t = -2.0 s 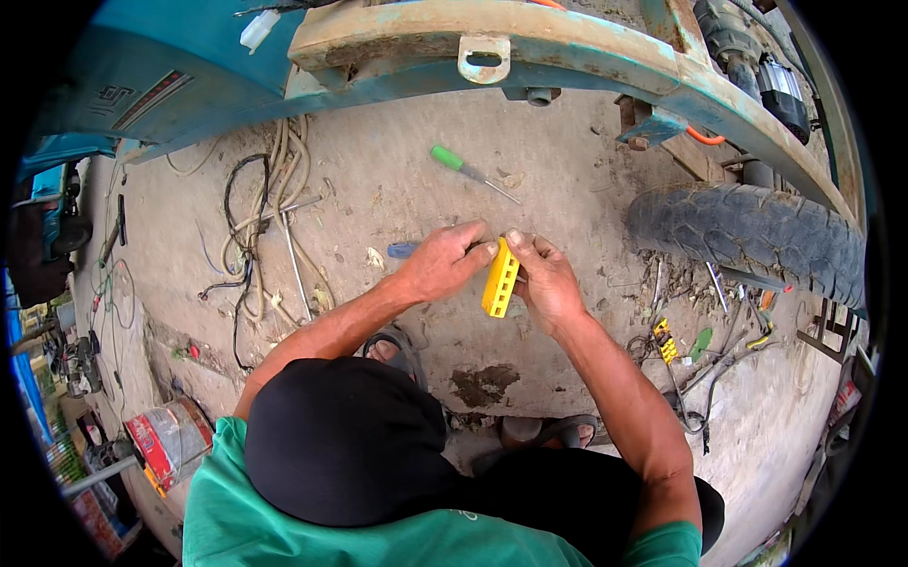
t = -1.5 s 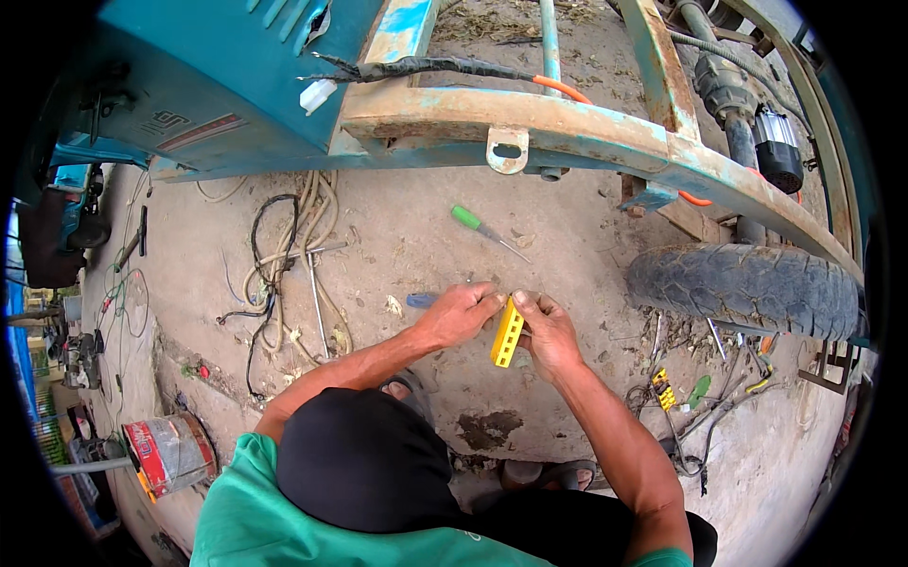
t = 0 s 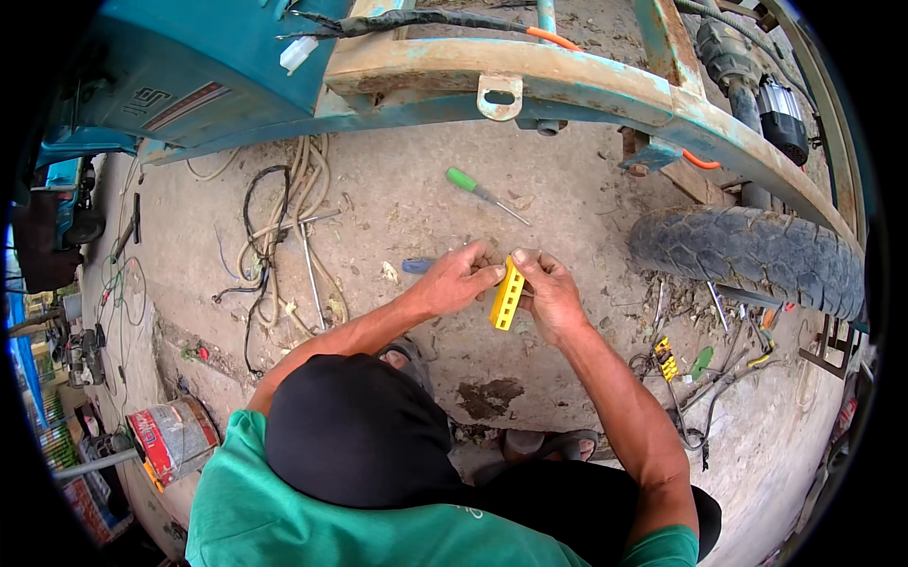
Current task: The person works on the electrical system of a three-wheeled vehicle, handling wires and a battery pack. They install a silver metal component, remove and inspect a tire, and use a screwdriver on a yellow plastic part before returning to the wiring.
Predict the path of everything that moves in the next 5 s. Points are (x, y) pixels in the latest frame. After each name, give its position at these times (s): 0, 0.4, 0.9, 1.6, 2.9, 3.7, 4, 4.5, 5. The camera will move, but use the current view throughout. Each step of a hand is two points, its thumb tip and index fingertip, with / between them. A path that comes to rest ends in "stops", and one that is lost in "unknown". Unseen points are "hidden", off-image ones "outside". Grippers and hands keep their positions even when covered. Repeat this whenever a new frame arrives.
yellow plastic terminal block: (508, 295) (499, 301) (523, 280) (510, 263) (511, 254) (503, 260) stops
flat yellow plastic cover: (499, 292) (486, 292) (486, 208) stops
left hand: (500, 263)/(494, 276) (485, 258)/(483, 276) (463, 246)/(455, 254) (493, 276)/(495, 272) (483, 264)/(494, 247) (494, 263)/(493, 258) (494, 264)/(493, 262) (489, 250)/(492, 258) (491, 259)/(492, 261)
right hand: (519, 251)/(512, 259) (509, 253)/(507, 261) (545, 241)/(524, 250) (534, 243)/(521, 242) (528, 253)/(526, 252) (517, 261)/(516, 255) stops

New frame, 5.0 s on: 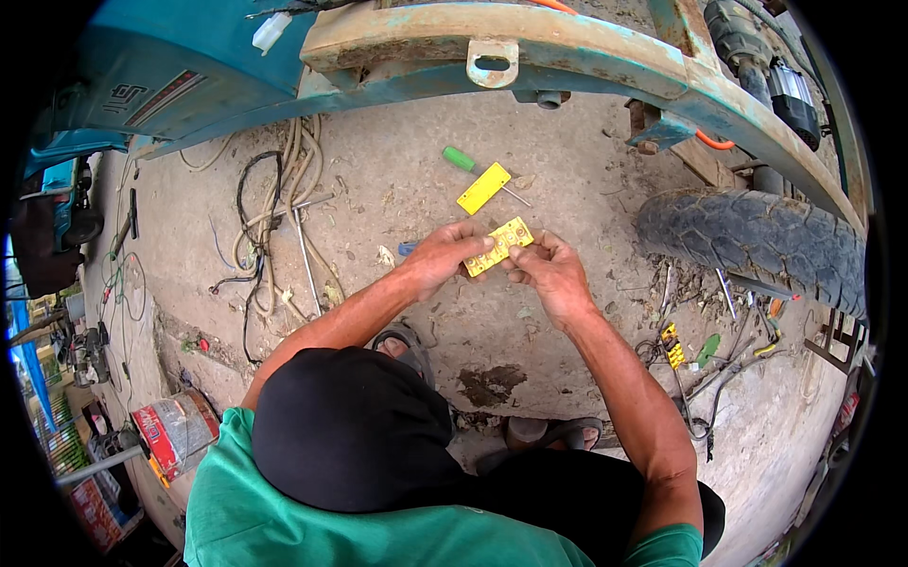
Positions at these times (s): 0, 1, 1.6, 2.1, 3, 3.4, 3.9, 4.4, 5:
yellow plastic terminal block: (498, 247) (493, 249) (498, 245) (498, 242) (482, 228) (475, 229) (460, 225) (427, 205) (427, 205)
left hand: (489, 241)/(491, 244) (492, 247)/(495, 252) (489, 249)/(495, 250) (489, 247)/(496, 248) (473, 239)/(483, 239) (474, 243)/(474, 249) (461, 248)/(463, 247) (367, 214)/(373, 207) (314, 202)/(324, 199)
right hand: (514, 249)/(513, 239) (511, 252)/(511, 240) (516, 248)/(516, 235) (518, 244)/(518, 231) (516, 248)/(509, 191) (443, 15)/outside outside outside (447, 5)/(498, 14)

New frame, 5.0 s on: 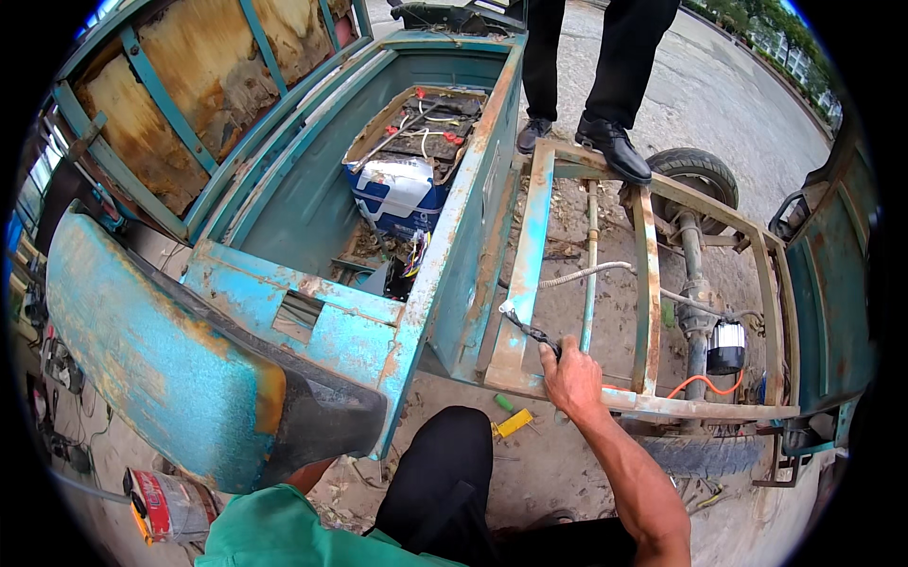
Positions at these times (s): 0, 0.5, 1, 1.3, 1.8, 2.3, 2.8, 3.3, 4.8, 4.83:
silver metal motor controller: (377, 281) (377, 281) (377, 281) (377, 281) (386, 299) (378, 283) (352, 261) (329, 276) (368, 283) (369, 282)
left hand: (403, 405)/(405, 403) (316, 471)/(318, 471) unknown
right hand: (545, 350)/(564, 355) (540, 367)/(556, 369) (543, 371)/(559, 368) (547, 377)/(562, 374) (550, 377)/(560, 375) (549, 378)/(559, 374) (544, 381)/(557, 377) (547, 381)/(558, 378) (557, 387)/(566, 380) (557, 387)/(566, 380)

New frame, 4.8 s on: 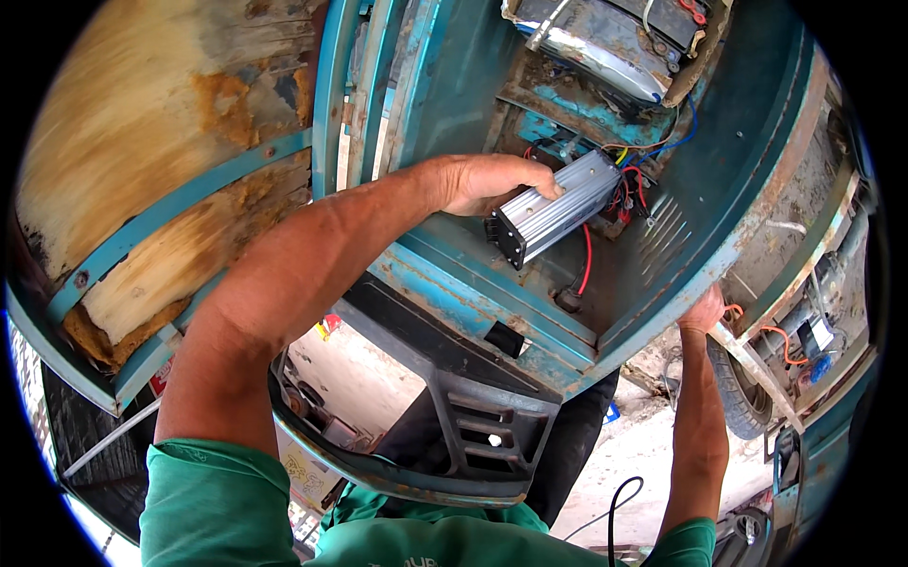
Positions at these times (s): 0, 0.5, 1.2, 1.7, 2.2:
silver metal motor controller: (555, 210) (547, 208) (552, 194) (564, 182) (557, 191)
left hand: (564, 189)/(560, 207) (550, 168)/(555, 200) (556, 187)/(557, 188) (565, 191)/(552, 182) (543, 202)/(534, 182)

